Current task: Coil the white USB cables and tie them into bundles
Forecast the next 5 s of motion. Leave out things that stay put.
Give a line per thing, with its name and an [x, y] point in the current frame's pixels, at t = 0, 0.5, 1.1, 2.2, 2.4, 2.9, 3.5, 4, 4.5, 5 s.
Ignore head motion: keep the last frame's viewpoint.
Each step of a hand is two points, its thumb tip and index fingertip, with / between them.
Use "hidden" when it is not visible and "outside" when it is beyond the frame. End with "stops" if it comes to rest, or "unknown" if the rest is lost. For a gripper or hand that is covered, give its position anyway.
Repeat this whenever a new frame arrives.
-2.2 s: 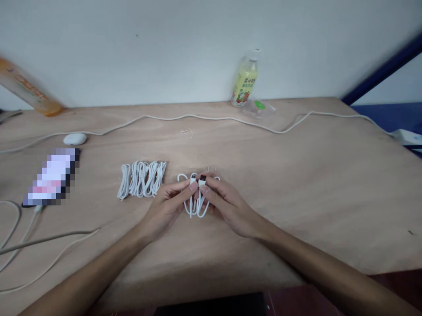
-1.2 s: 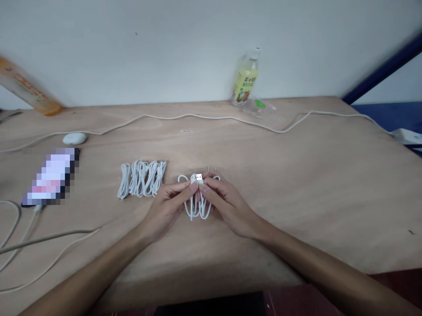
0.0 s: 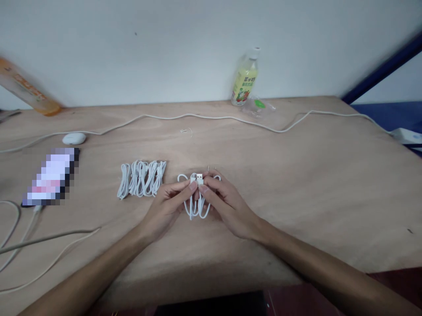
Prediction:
white USB cable: [198, 195] [199, 186] [193, 179] [188, 176] [190, 176] [202, 176] [199, 178] stops
left hand: [202, 184]/[205, 193] [189, 170]/[193, 178] [190, 175]/[192, 155] [174, 179]/[198, 153] [173, 179]/[196, 152] [181, 185]/[206, 164] [178, 181]/[201, 160] stops
right hand: [198, 186]/[196, 203] [207, 173]/[199, 178] [207, 172]/[201, 155] [203, 172]/[194, 166] [206, 172]/[195, 161] [224, 169]/[211, 157] [222, 171]/[212, 163] [222, 171]/[211, 160] [219, 166]/[212, 161] [218, 169]/[211, 161]

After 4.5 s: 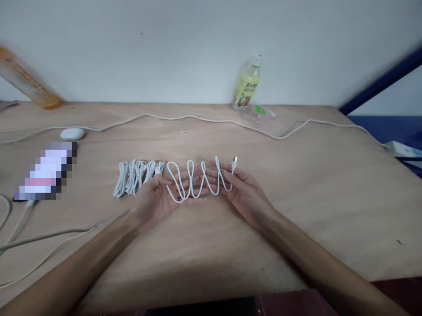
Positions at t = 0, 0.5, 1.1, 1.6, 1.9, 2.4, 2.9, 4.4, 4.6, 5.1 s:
right hand: [218, 170]/[211, 163] [216, 172]/[210, 163] [213, 175]/[211, 166] [212, 177]/[208, 167] [211, 178]/[208, 167] [211, 178]/[205, 174] [209, 178]/[205, 174] [211, 176]/[206, 175] [211, 177]/[206, 174] [213, 175]/[211, 173]

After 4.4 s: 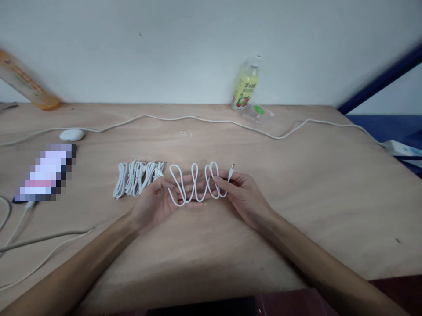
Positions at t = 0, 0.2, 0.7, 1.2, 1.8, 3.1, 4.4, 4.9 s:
white USB cable: [197, 183] [197, 183] [198, 183] [199, 183] [198, 183] [197, 183] [179, 204] [169, 207]
left hand: [177, 185]/[202, 166] [177, 185]/[203, 166] [176, 185]/[201, 168] [176, 184]/[201, 168] [177, 184]/[203, 169] [172, 165]/[205, 170] [174, 167]/[202, 174] [197, 192]/[200, 187]
right hand: [211, 177]/[205, 175] [210, 177]/[206, 174] [212, 176]/[210, 173] [212, 175]/[211, 171] [212, 175]/[211, 171] [222, 167]/[211, 174] [189, 190]/[186, 178] unknown

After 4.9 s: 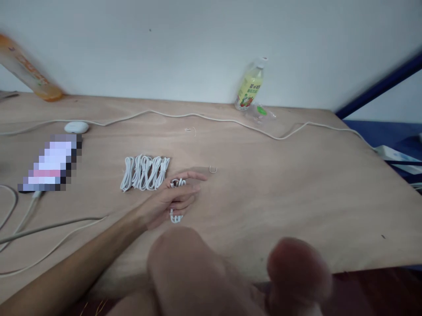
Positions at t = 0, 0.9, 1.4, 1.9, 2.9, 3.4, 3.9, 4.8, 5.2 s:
white USB cable: [177, 200] [180, 203] [183, 183] [189, 208] [202, 191] [201, 195] [203, 196] [205, 189] [204, 190]
left hand: [204, 186]/[206, 182] [182, 157]/[175, 194] [196, 173]/[194, 192] [207, 202]/[197, 215] [204, 188]/[205, 200] [207, 191]/[201, 207] [208, 188]/[199, 205] [205, 190]/[206, 200] [206, 191]/[210, 202]

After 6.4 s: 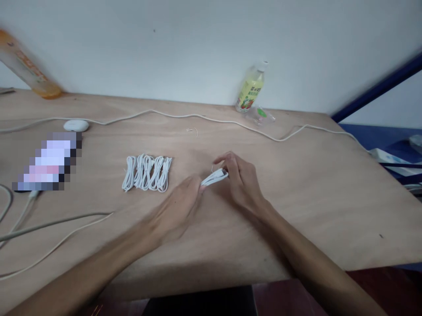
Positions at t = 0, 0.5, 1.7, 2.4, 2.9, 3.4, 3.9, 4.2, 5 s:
white USB cable: [208, 181] [194, 169] [202, 175] [201, 179] [202, 176] [201, 175] [198, 176] [199, 182] [206, 176]
thin white twist tie: [214, 169] [213, 171] [198, 179] hidden hidden [201, 177] [200, 176] [200, 177] [209, 181]
left hand: [205, 186]/[200, 198] [194, 171]/[189, 190] [202, 177]/[200, 197] [205, 170]/[187, 200] [207, 174]/[208, 181] [210, 176]/[208, 179] [204, 174]/[201, 172] [205, 172]/[194, 154] [207, 182]/[205, 174]
right hand: [224, 156]/[214, 169] [213, 170]/[213, 172] [202, 176]/[215, 179] [197, 180]/[198, 184] [199, 178]/[205, 187] [202, 177]/[206, 186] [201, 172]/[205, 185] [202, 177]/[205, 188] [208, 174]/[215, 184]

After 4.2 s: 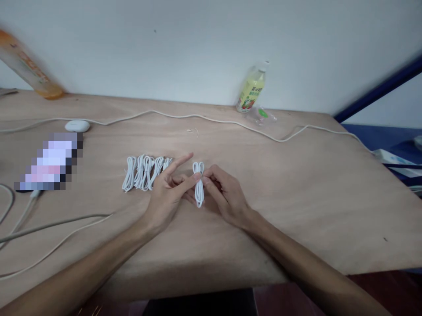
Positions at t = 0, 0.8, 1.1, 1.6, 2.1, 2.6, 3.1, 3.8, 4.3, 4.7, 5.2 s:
white USB cable: [199, 183] [206, 177] [202, 182] [205, 179] [202, 180] [200, 179] [200, 175] [199, 174] [198, 179] [200, 182] [206, 184]
thin white twist tie: [200, 177] [209, 182] [204, 180] [206, 178] [204, 179] [204, 176] [204, 177] [201, 176] [202, 177] [205, 179] [206, 178]
left hand: [205, 173]/[195, 154] [207, 183]/[205, 175] [208, 176]/[199, 165] [198, 181]/[203, 176] [208, 181]/[204, 180] [206, 174]/[203, 173] [203, 177]/[200, 172] [202, 176]/[201, 178] [204, 175]/[200, 165] [203, 174]/[192, 148] [200, 183]/[210, 180]
right hand: [202, 178]/[205, 189] [208, 174]/[216, 185] [206, 178]/[209, 188] [207, 173]/[213, 185] [206, 179]/[213, 188] [209, 173]/[209, 183] [207, 168]/[210, 180] [203, 175]/[206, 180] [204, 177]/[206, 182] [209, 178]/[205, 185] [208, 176]/[209, 183]

